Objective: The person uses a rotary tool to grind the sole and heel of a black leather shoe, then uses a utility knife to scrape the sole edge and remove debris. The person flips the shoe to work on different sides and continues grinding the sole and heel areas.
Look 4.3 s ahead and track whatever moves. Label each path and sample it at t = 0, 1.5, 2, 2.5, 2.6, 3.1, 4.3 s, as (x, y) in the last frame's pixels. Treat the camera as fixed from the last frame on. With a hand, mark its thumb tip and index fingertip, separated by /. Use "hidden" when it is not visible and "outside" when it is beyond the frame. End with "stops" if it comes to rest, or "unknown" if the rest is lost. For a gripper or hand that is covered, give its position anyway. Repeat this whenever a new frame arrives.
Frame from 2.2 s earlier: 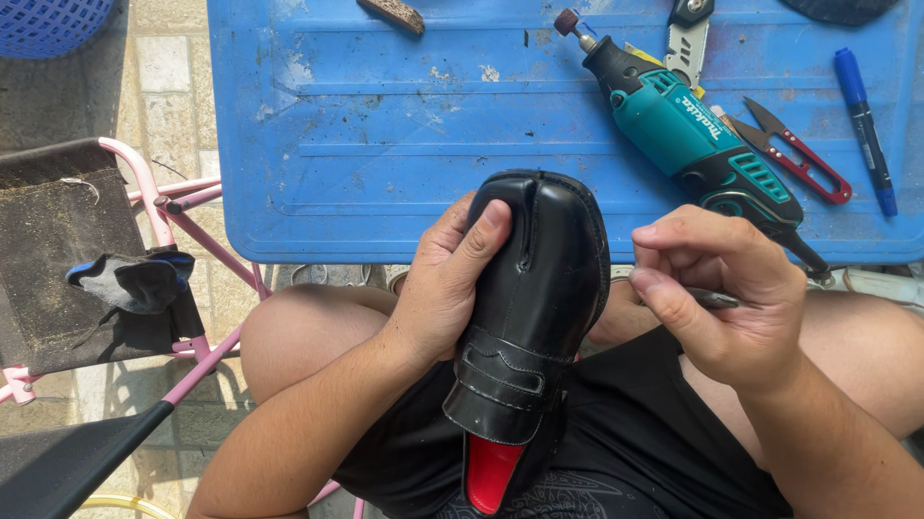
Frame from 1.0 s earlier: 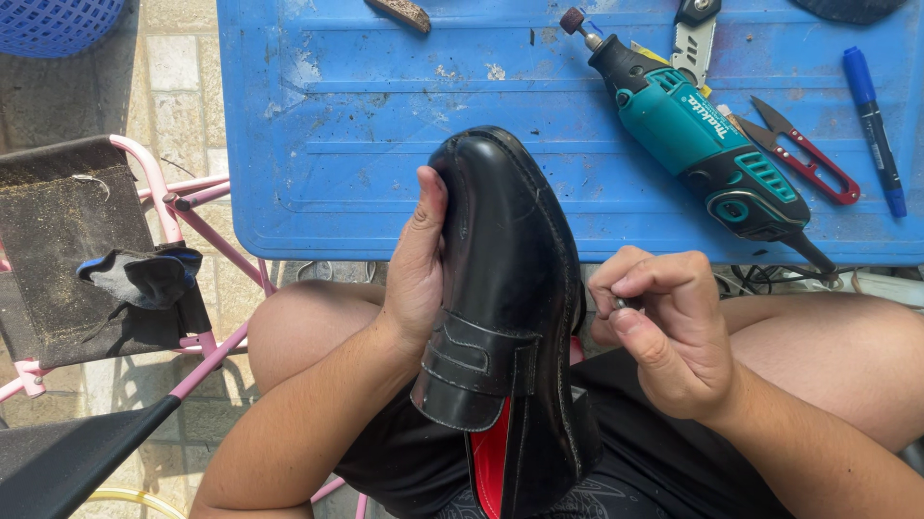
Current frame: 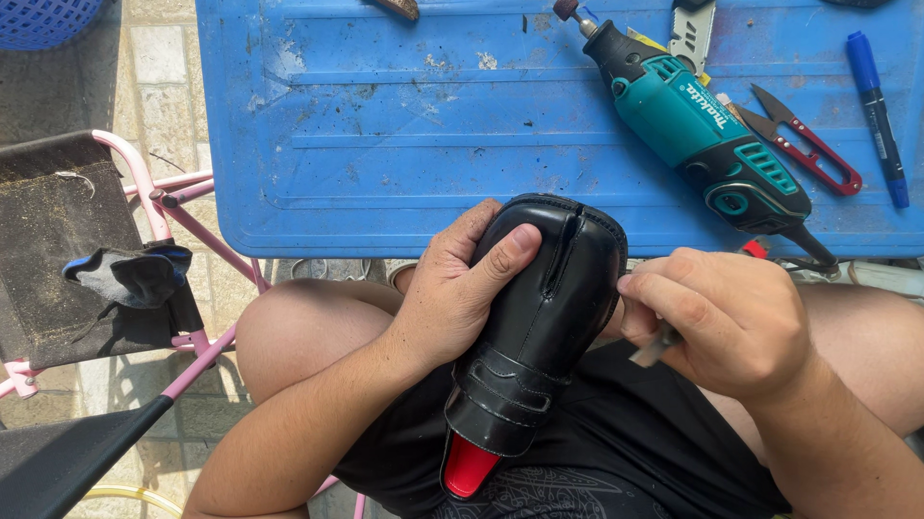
black leather loafer: (530, 332) (519, 329) (516, 323) (519, 315) (522, 311) (553, 323) (558, 305)
gray and red snap-off utility knife: (686, 320) hidden (767, 279) (795, 298) (774, 299) (650, 298) (699, 271)
left hand: (527, 236)/(541, 238) (500, 210)/(533, 219) (496, 203)/(527, 209) (508, 213)/(518, 218) (513, 220)/(517, 222) (566, 280)/(527, 256) (543, 298)/(542, 219)
right hand: (611, 306)/(629, 272) (622, 273)/(627, 246) (754, 289)/(802, 257) outside/(866, 326) (894, 316)/(832, 310) (618, 281)/(631, 277) (672, 275)/(663, 257)

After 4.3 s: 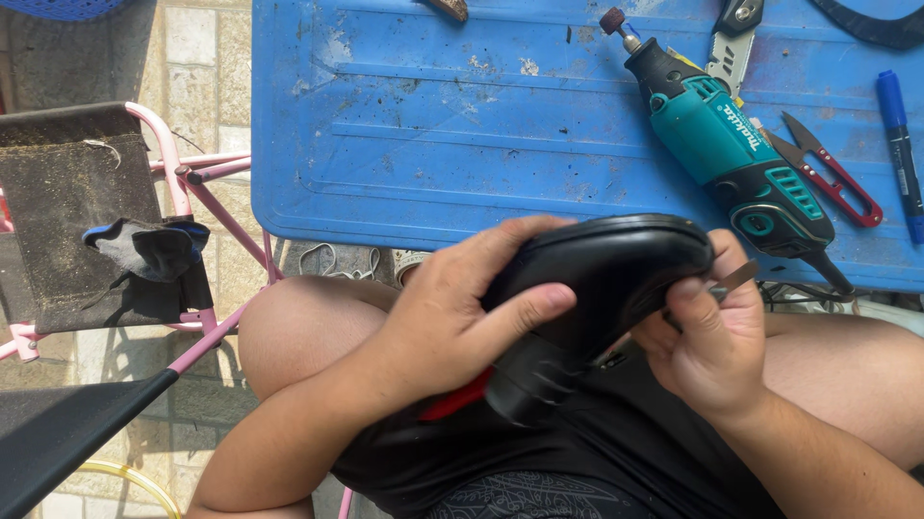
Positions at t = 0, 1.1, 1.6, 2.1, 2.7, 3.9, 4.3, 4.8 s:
black leather loafer: (577, 310) (498, 335) (512, 326) (521, 320) stops
gray and red snap-off utility knife: (718, 288) (665, 328) (689, 339) (692, 339) (686, 339) (694, 341) (694, 343) (687, 328)
left hand: (570, 299)/(572, 223) (560, 388)/(519, 301) (568, 381)/(528, 294) (582, 373)/(541, 294) (579, 376)/(541, 293) (572, 382)/(535, 297) (574, 382)/(537, 298) (577, 376)/(542, 293)
right hand: (691, 291)/(683, 272) (640, 341)/(645, 307) (639, 338)/(633, 305) (641, 334)/(624, 298) (637, 331)/(623, 300) (641, 343)/(633, 316) (635, 344)/(630, 317) (642, 342)/(631, 297)

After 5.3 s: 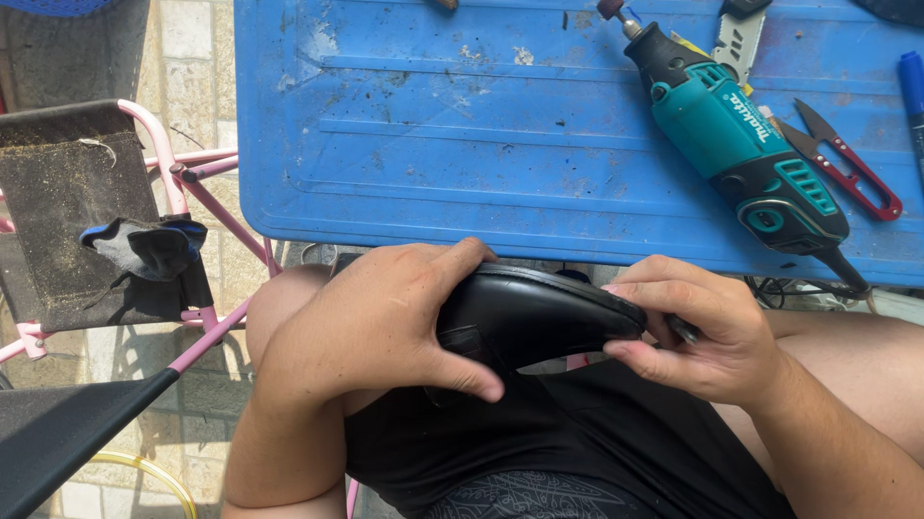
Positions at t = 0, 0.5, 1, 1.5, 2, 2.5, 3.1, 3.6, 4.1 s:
black leather loafer: (498, 314) (469, 258) (510, 199) (512, 195) (492, 214) (478, 213) (474, 214) stops
gray and red snap-off utility knife: (681, 327) (660, 339) (701, 309) (714, 266) (688, 256) (669, 251) (669, 255) (671, 229) (650, 223)
left hand: (509, 389)/(487, 273) (453, 314)/(502, 233) (534, 291)/(548, 121) (517, 292)/(558, 117) (502, 305)/(555, 155) (494, 313)/(553, 168) (490, 315)/(553, 171) stops
right hand: (615, 353)/(612, 298) (584, 352)/(597, 305) (634, 315)/(661, 277) (733, 260)/(737, 231) (645, 264)/(638, 234) (622, 257)/(620, 228) (620, 258)/(618, 232) (618, 218)/(606, 204) (602, 235)/(591, 210)

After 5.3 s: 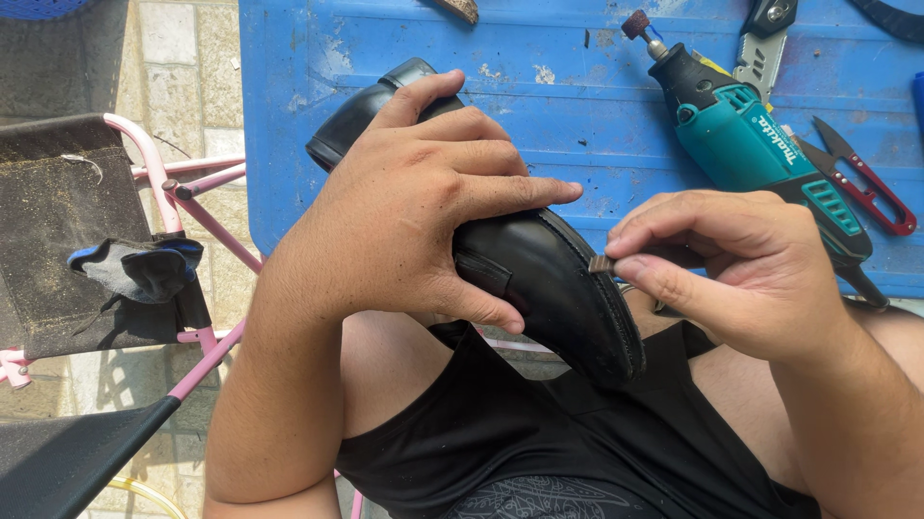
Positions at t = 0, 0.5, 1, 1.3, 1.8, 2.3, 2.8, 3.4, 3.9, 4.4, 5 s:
black leather loafer: (495, 239) (495, 238) (495, 239) (495, 240) (494, 238) (492, 241) (490, 239) (491, 235) (456, 205) (459, 178) (431, 163)
gray and red snap-off utility knife: (679, 258) (683, 254) (678, 249) (683, 263) (684, 255) (683, 254) (682, 253) (674, 256) outside (896, 127) (896, 127)
teal Makita rotary tool: (749, 148) (749, 148) (749, 148) (749, 148) (749, 148) (749, 148) (749, 148) (749, 148) (749, 148) (749, 148) (892, 167)
left hand: (521, 342)/(575, 194) (524, 342)/(575, 193) (523, 342)/(574, 193) (523, 342)/(574, 194) (523, 346)/(574, 194) (521, 346)/(576, 196) (518, 347)/(576, 199) (512, 351)/(555, 184) (484, 315)/(458, 115) (453, 270)/(474, 132) (698, 365)/(691, 300)
right hand: (632, 264)/(621, 244) (628, 258)/(618, 236) (631, 259)/(620, 236) (636, 270)/(625, 247) (632, 266)/(624, 241) (628, 269)/(620, 244) (625, 270)/(618, 245) (623, 279)/(624, 257) (860, 112)/(863, 79) (773, 133)/(809, 86) (878, 188)/(848, 116)

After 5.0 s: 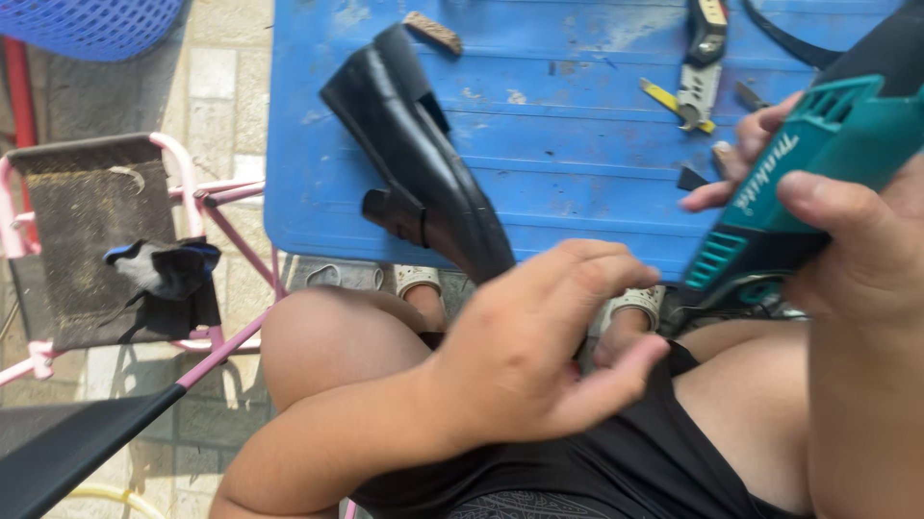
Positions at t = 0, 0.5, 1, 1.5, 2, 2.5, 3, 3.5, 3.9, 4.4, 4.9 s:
black leather loafer: (416, 161) (416, 161) (437, 168) (487, 212) (491, 216) (494, 218) (491, 217) (492, 216) (494, 216) (495, 215) (498, 209)
teal Makita rotary tool: (801, 166) (823, 196) (774, 205) (629, 295) (606, 306) (602, 309) (601, 312) (610, 303) (602, 309) (603, 320) (613, 304)
left hand: (636, 330)/(621, 266) (717, 356)/(719, 286) (440, 141)/(339, 91) (516, 170)/(512, 90) (529, 167)/(529, 94) (531, 170)/(531, 97) (529, 168)/(529, 96) (529, 165)/(529, 94) (530, 164)/(530, 94) (529, 164)/(529, 92) (534, 156)/(528, 83)
right hand: (787, 182)/(769, 128) (921, 163)/(782, 162) (736, 233)/(753, 162) (610, 329)/(606, 261) (588, 344)/(585, 276) (581, 349)/(578, 279) (582, 352)/(578, 279) (590, 344)/(584, 273) (583, 351)/(578, 278) (580, 359)/(576, 284) (594, 345)/(592, 274)

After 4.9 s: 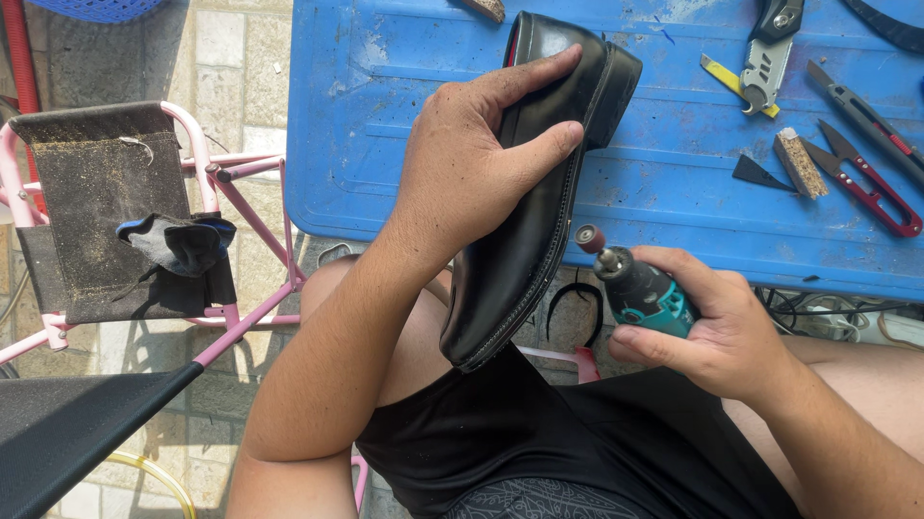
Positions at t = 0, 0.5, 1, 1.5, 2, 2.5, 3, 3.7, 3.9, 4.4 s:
black leather loafer: (537, 195) (538, 192) (538, 188) (556, 170) (556, 169) (557, 169) (557, 168) (565, 160) stops
teal Makita rotary tool: (647, 297) (638, 312) (629, 335) (657, 305) (648, 321) (650, 309) (646, 324) (666, 310) (665, 309) (664, 322)
left hand: (578, 138)/(575, 57) (579, 133)/(578, 53) (575, 129)/(572, 45) (590, 99)/(584, 16) (589, 98)/(580, 17) (589, 95)/(581, 16) (589, 97)/(580, 14) (591, 76)/(574, 5) stops
right hand: (625, 339)/(625, 265) (609, 357)/(609, 277) (608, 369)/(598, 292) (630, 349)/(628, 270) (624, 359)/(625, 278) (620, 355)/(622, 274) (620, 359)/(620, 278) (641, 352)/(642, 272) (632, 351)/(637, 273) (640, 358)/(639, 278)

